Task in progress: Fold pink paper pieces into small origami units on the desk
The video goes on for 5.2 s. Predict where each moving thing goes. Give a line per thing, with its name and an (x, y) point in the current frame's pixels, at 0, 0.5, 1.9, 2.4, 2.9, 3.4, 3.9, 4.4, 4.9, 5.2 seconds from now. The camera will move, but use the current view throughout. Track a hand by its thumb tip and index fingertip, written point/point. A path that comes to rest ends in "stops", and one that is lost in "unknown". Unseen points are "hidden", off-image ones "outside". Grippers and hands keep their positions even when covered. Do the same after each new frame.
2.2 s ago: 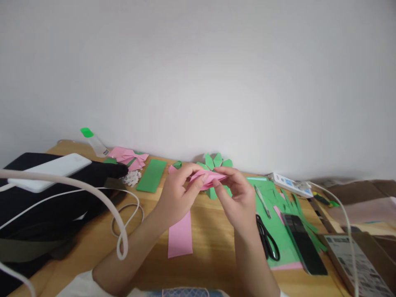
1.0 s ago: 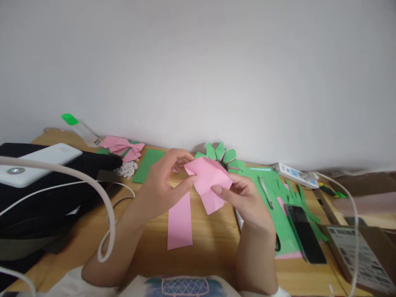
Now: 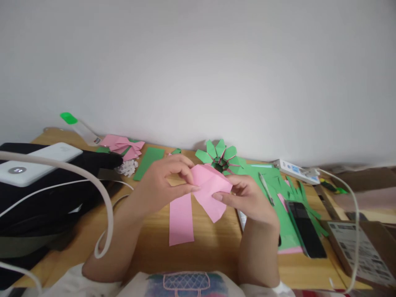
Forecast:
folded pink origami paper: (211, 190) (203, 188) (214, 180) (215, 184) (218, 192) (218, 191) (220, 188) (216, 184) (212, 185) (217, 188)
left hand: (198, 183)/(190, 186) (200, 168)/(190, 166) (198, 177)/(210, 182) (191, 179)/(206, 181) unknown
right hand: (213, 195)/(216, 198) (201, 189)/(203, 171) (224, 183)/(216, 180) (224, 187)/(218, 181) (226, 191)/(217, 186) (221, 193)/(216, 184) (221, 188)/(221, 178) (228, 186)/(224, 180) (221, 187)/(218, 186) (230, 183)/(233, 171)

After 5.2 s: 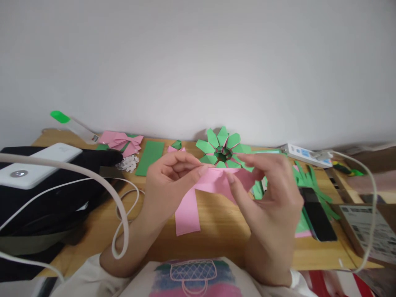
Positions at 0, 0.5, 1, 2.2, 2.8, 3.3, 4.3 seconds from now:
folded pink origami paper: (219, 181) (221, 191) (219, 191) (208, 185) (215, 178) (217, 188) (222, 189)
left hand: (206, 168)/(199, 166) (213, 174)/(208, 168) (213, 174)/(214, 161) (203, 163)/(205, 152) (197, 175)/(215, 167) (200, 182)/(216, 171) (203, 186)/(218, 170)
right hand: (233, 174)/(237, 161) (230, 179)/(228, 166) (224, 178)/(223, 178) (223, 173)/(228, 170) (229, 170)/(226, 157) (236, 185)/(221, 182) (231, 188)/(221, 182)

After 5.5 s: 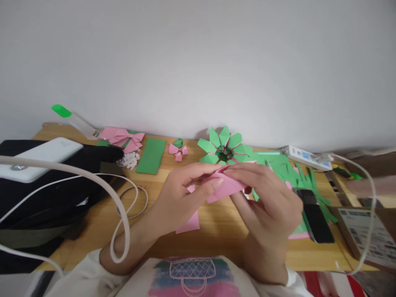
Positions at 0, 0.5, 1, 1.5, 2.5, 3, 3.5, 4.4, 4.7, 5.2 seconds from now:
folded pink origami paper: (224, 184) (222, 186) (222, 178) (223, 185) (228, 185) (232, 188) (226, 190) (222, 189) stops
left hand: (219, 180)/(228, 169) (219, 178)/(232, 171) (213, 167)/(218, 173) (217, 174)/(224, 174) (220, 178)/(216, 190) (221, 190)/(224, 176) (217, 182)/(221, 188) (219, 180)/(227, 177) (216, 175)/(223, 175) (220, 184)/(225, 181)
right hand: (229, 180)/(224, 175) (231, 178)/(224, 175) (237, 177)/(242, 157) (235, 176)/(233, 164) (239, 175)/(241, 160) (248, 179)/(254, 163) unknown

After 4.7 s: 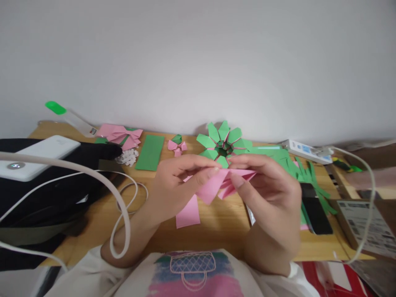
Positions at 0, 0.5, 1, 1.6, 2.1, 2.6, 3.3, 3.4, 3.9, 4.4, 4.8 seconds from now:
folded pink origami paper: (220, 182) (222, 182) (222, 184) (219, 185) (216, 184) (220, 179) (220, 174) (220, 174) (220, 170) stops
left hand: (215, 170)/(223, 169) (219, 179)/(224, 175) (219, 175)/(218, 183) (216, 173)/(219, 177) (213, 172)/(217, 181) (213, 169)/(218, 174) (211, 159)/(213, 168) (211, 159)/(212, 168) (211, 164)/(216, 158) stops
right hand: (233, 175)/(234, 161) (239, 166)/(242, 151) (235, 172)/(239, 154) (233, 174)/(236, 158) (223, 178)/(227, 158) (232, 170)/(236, 154) (230, 176)/(229, 173) (230, 175)/(229, 172) (225, 179)/(229, 164) (229, 181)/(227, 162) (232, 180)/(234, 151)

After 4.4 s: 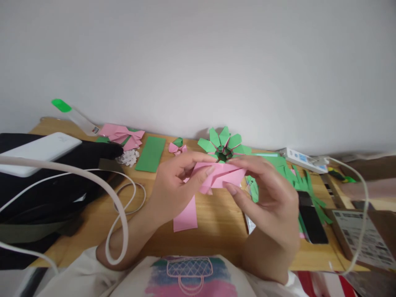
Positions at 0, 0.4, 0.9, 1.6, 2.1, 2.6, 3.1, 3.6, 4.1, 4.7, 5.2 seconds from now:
folded pink origami paper: (219, 175) (220, 173) (221, 175) (220, 183) (214, 185) (216, 174) (215, 192) (204, 207) (204, 210) stops
thin white tape roll: (130, 198) (130, 198) (130, 198) (130, 198) (130, 198) (130, 198) (130, 198) (128, 202) (157, 245) outside outside
left hand: (212, 168)/(215, 164) (211, 165)/(216, 163) (211, 168)/(218, 166) (217, 173)/(217, 184) (211, 175)/(212, 187) (215, 170)/(212, 177) (217, 187)/(207, 199) (146, 202)/(147, 202) (166, 232)/(166, 229) (179, 270)/(177, 268) (193, 293)/(201, 273)
right hand: (230, 185)/(229, 166) (233, 184)/(236, 156) (227, 181)/(233, 159) (224, 179)/(225, 181) (218, 181)/(217, 187) (223, 170)/(223, 172) (216, 180)/(217, 191) (205, 202)/(204, 197) (179, 219)/(175, 204) (207, 238)/(197, 229) (212, 243)/(204, 234)

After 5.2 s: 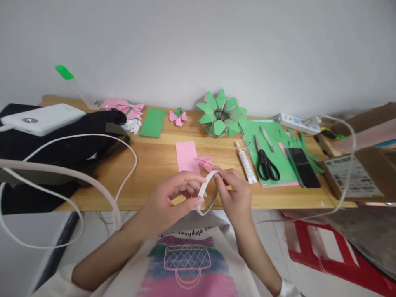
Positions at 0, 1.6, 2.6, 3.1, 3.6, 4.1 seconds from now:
thin white tape roll: (208, 193) (193, 183) (193, 197) (183, 166) (154, 163) (146, 166)
black-handled scissors: (264, 160) hidden (256, 208) (262, 181) (263, 156) (263, 156)
left hand: (201, 198)/(207, 184) (202, 181)/(205, 159) (206, 192)/(213, 174) (183, 169)/(191, 164) (163, 163)/(168, 147) (189, 161)/(199, 154)

